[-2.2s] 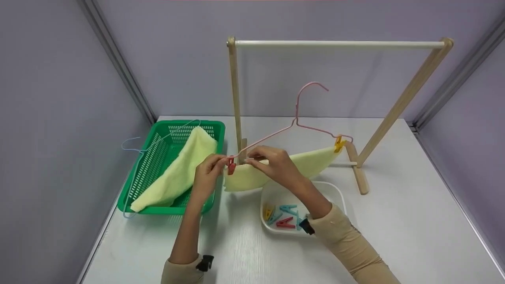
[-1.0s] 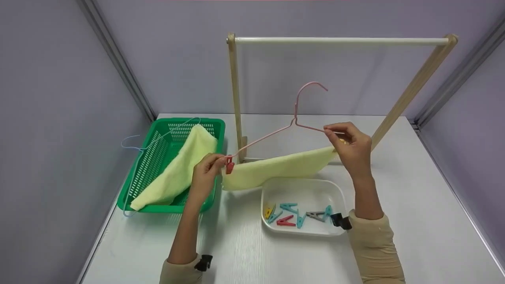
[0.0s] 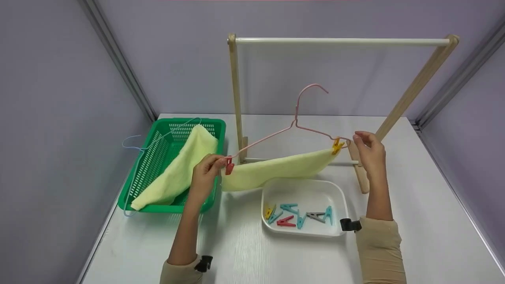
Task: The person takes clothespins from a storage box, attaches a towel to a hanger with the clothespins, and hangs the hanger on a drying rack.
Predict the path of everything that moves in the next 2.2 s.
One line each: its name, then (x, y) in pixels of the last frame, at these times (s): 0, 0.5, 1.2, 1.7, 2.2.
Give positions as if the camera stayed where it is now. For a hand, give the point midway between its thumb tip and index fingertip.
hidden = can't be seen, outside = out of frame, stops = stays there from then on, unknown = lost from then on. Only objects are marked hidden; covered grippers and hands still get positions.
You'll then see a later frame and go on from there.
pink wire hanger: (295, 125) (296, 125) (295, 128) (295, 120) (294, 113)
yellow clothespin: (337, 146) (337, 146) (339, 147) (344, 144) (346, 140)
left hand: (225, 160) (224, 160) (222, 161) (217, 157) (214, 150)

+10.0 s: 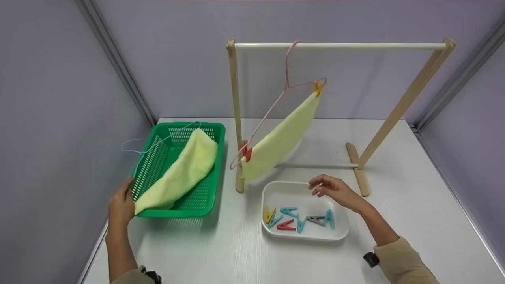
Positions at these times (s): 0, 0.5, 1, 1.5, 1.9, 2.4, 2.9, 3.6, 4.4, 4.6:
right hand: (313, 186) (301, 194) (293, 204) (296, 209) (305, 212) (311, 207) (312, 210) (293, 212) (277, 221) (277, 222)

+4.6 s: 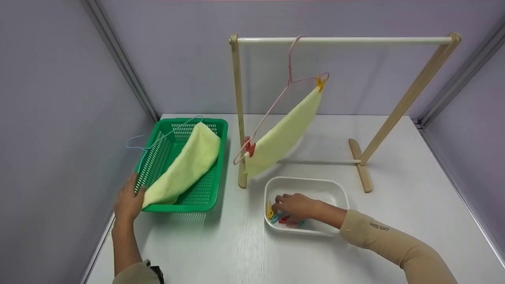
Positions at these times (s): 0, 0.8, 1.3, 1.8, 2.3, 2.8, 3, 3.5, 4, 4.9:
yellow clothespin: (270, 211) (279, 212) (281, 208) (285, 204) (295, 196) (302, 194) (303, 192) (305, 193) (306, 196) (307, 199)
right hand: (279, 217) (283, 211) (283, 204) (284, 202) (289, 198) (297, 192) (300, 191) (302, 193) stops

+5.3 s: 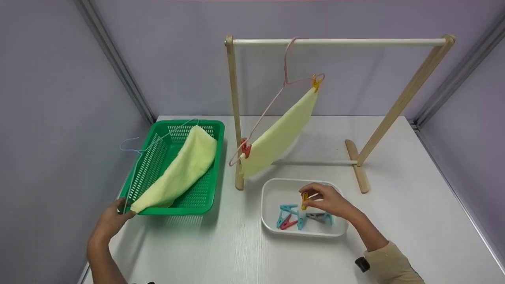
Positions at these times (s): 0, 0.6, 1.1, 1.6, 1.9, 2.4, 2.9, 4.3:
blue wire hanger: (142, 152) (143, 140) (151, 135) (153, 133) (152, 130) (157, 130) (157, 130) (144, 122)
left hand: (128, 205) (129, 203) (135, 209) (133, 201) (129, 192) (132, 190) (133, 188) (115, 190)

